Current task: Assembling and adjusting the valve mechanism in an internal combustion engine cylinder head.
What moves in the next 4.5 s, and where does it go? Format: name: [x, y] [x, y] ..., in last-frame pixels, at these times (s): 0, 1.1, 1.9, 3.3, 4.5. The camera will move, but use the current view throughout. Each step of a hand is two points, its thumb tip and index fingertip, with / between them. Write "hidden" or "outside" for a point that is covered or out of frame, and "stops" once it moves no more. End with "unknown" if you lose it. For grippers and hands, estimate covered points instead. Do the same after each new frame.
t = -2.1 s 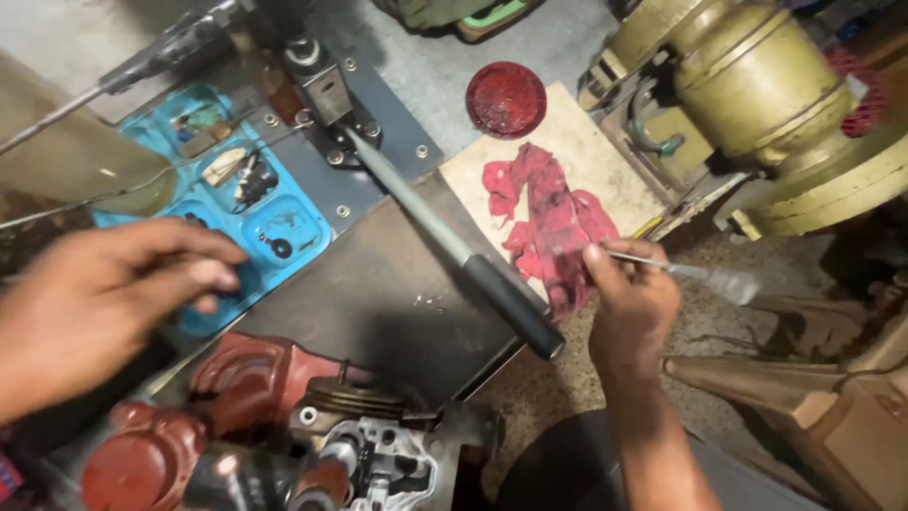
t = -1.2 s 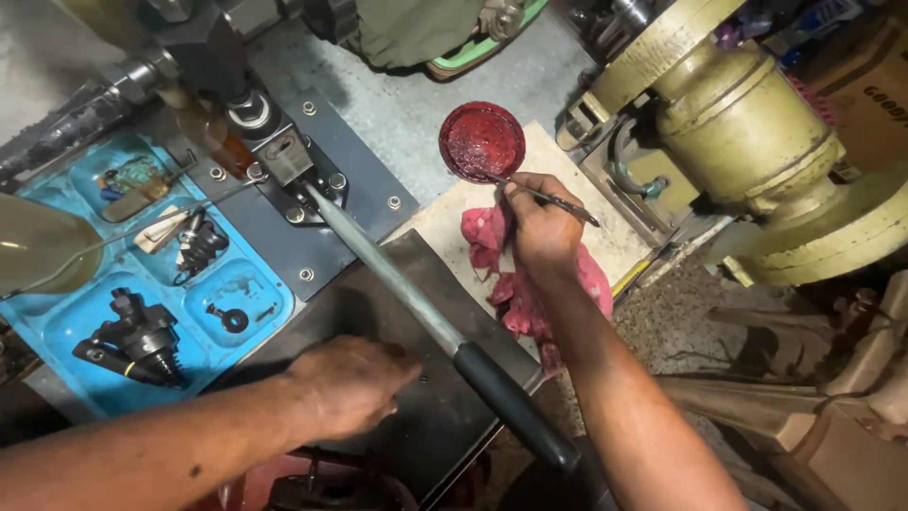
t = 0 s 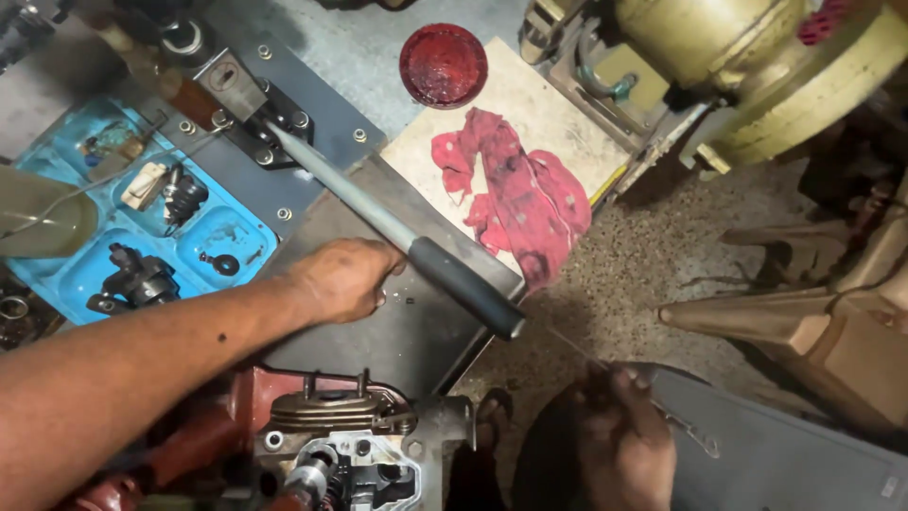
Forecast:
thin metal rod tool with flat eyelet end: [638, 395] outside outside outside hidden
left hand: [377, 296]/[397, 268] outside outside outside [575, 495]/[558, 484]
right hand: [626, 386]/[625, 379] outside outside outside/[665, 500] [511, 159]/[497, 144]

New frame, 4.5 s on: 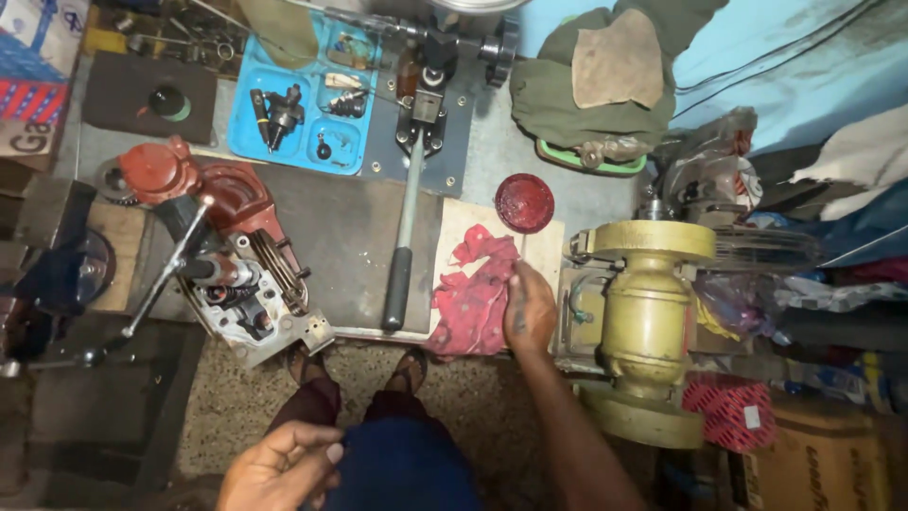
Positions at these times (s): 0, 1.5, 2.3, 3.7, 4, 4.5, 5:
small round metal valve keeper holder: hidden [338, 433] [363, 421] [336, 432] [300, 378] [319, 281] [318, 269]
small black cap: hidden hidden hidden [313, 439] [269, 415] [216, 385] [226, 371]
left hand: [337, 456]/[335, 443] [330, 417]/[334, 409] [332, 435]/[342, 426] [284, 445]/[310, 422] [251, 443]/[273, 422] [207, 384]/[223, 373] [216, 369]/[233, 358]
right hand: [510, 278]/[513, 264] [342, 446]/[344, 416] [380, 427]/[386, 409] [342, 453]/[354, 433] [302, 396]/[317, 381] [322, 292]/[327, 279] [323, 277]/[324, 262]

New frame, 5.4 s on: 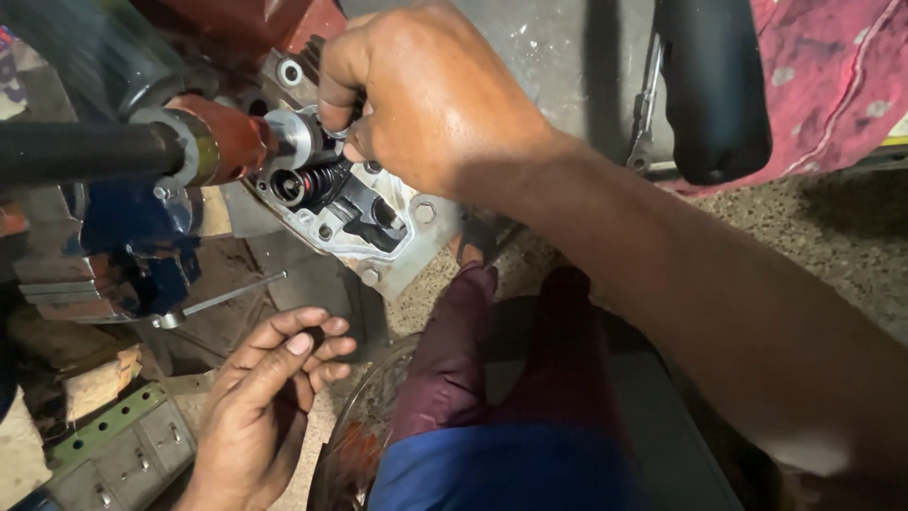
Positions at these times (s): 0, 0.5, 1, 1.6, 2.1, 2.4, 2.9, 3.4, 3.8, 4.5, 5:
small round metal valve keeper holder: [338, 132] [333, 132] [336, 130] [345, 131] [389, 109] [395, 94] [393, 81] [386, 91] [377, 110] stops
left hand: [296, 341]/[319, 316] [302, 340]/[324, 315] [306, 335]/[328, 312] [309, 332]/[332, 309] [290, 204]/[259, 179] [311, 168]/[289, 142] [342, 190]/[338, 165] [334, 191]/[329, 175] [336, 192]/[335, 173] [342, 193]/[344, 171] [348, 197]/[342, 171]
right hand: [355, 138]/[341, 110] [344, 143]/[335, 112] [345, 146]/[338, 117] [357, 150]/[346, 115] [397, 142]/[399, 100] [401, 126]/[405, 93] [398, 121]/[405, 88] [393, 126]/[396, 96] [389, 134]/[390, 104] stops

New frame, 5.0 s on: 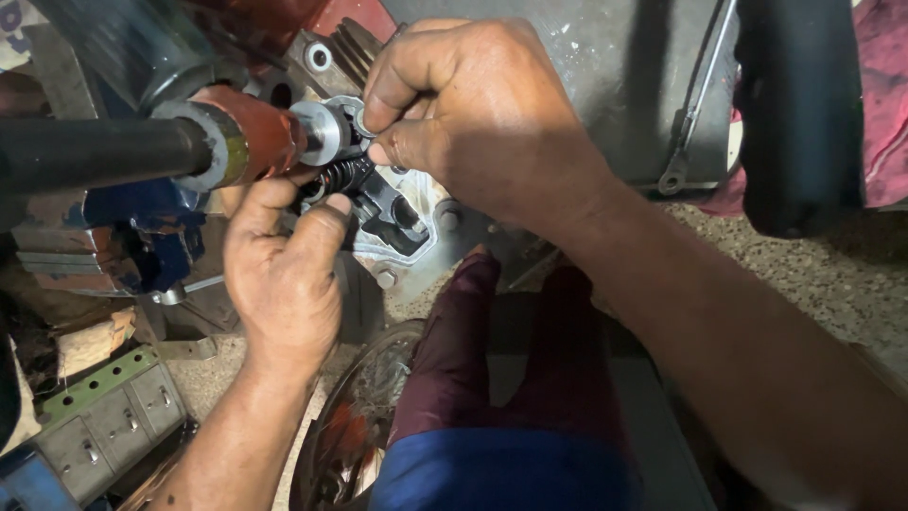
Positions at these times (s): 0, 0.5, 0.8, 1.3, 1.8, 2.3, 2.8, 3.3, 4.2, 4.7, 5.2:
thin metal rod tool with flat eyelet end: [704, 85] [704, 85] [704, 85] [704, 85] [704, 85] [704, 85] [736, 90] [763, 94] [450, 431] [377, 341] [376, 281]
small round metal valve keeper holder: [367, 128] [351, 126] [346, 128] [343, 128] [347, 120] [338, 109] [338, 109] [338, 109] [309, 100] [306, 96] [303, 89]
left hand: [338, 206]/[332, 178] [330, 203]/[321, 179] [327, 197]/[322, 176] [330, 200]/[323, 168] [327, 203]/[313, 181] [314, 213]/[281, 179] [43, 292]/outside outside [272, 97]/[333, 104] [280, 91]/[311, 88] [289, 91]/[314, 90]
right hand: [377, 148]/[378, 117] [363, 144]/[366, 115] [351, 152]/[356, 116] [350, 155]/[340, 103] [378, 132]/[347, 101] [381, 148]/[371, 91] [650, 32]/[672, 23] outside [471, 464]/[431, 405] [338, 287]/[342, 271] [330, 227]/[334, 203]

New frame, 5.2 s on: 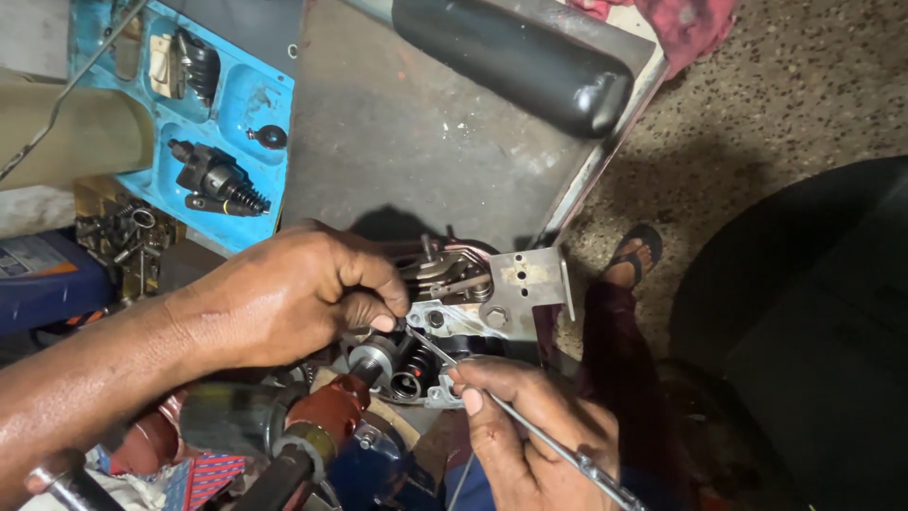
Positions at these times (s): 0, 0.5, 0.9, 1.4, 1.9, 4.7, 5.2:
thin metal rod tool with flat eyelet end: [525, 422] [514, 416] [511, 413] [486, 423] [495, 411] [623, 295] [516, 95]
small round metal valve keeper holder: [399, 324] [395, 319] [368, 248] [390, 240] [397, 237] hidden hidden
left hand: [393, 327]/[403, 310] [393, 320]/[397, 307] [365, 253]/[360, 248] [393, 245]/[387, 233] [399, 246]/[394, 233] [371, 394]/[395, 384] [382, 292]/[427, 262]
right hand: [476, 389]/[466, 372] [474, 390]/[461, 370] [477, 398]/[467, 375] [457, 392]/[449, 379] [470, 383]/[461, 375] [583, 391]/[571, 359] [561, 163]/[540, 123]

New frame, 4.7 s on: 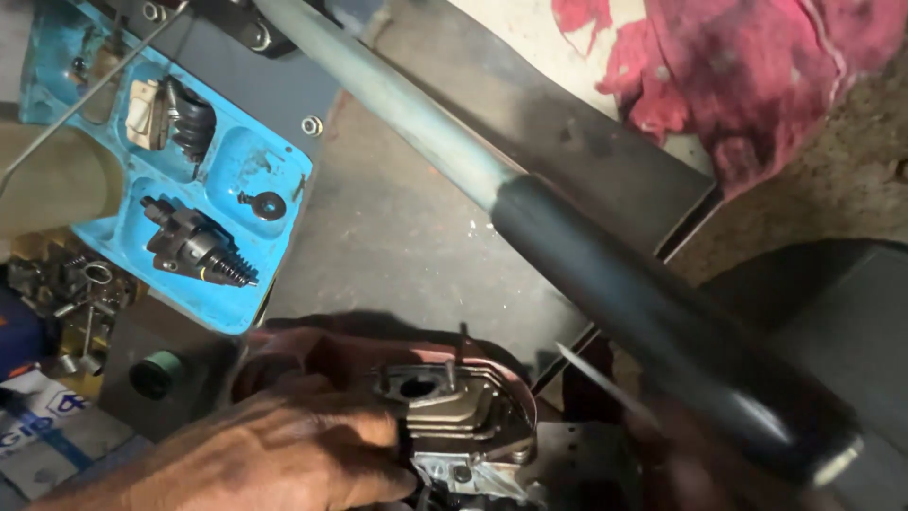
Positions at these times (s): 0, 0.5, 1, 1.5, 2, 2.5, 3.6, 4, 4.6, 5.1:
thin metal rod tool with flat eyelet end: [621, 395] [520, 181] [520, 181] [520, 181] [520, 181] [520, 181] [520, 181] hidden hidden hidden
left hand: outside/[392, 510] [382, 400]/[426, 358] [379, 321]/[427, 339] [370, 320]/[410, 325] [381, 314]/[383, 298] [237, 359]/[256, 357] outside outside [391, 471]/[281, 456] outside/[277, 450]
right hand: outside/[574, 481] [572, 291]/[553, 252] [521, 277]/[520, 248] [545, 308]/[538, 273] [599, 373]/[594, 342] [597, 397]/[597, 354] outside outside outside outside

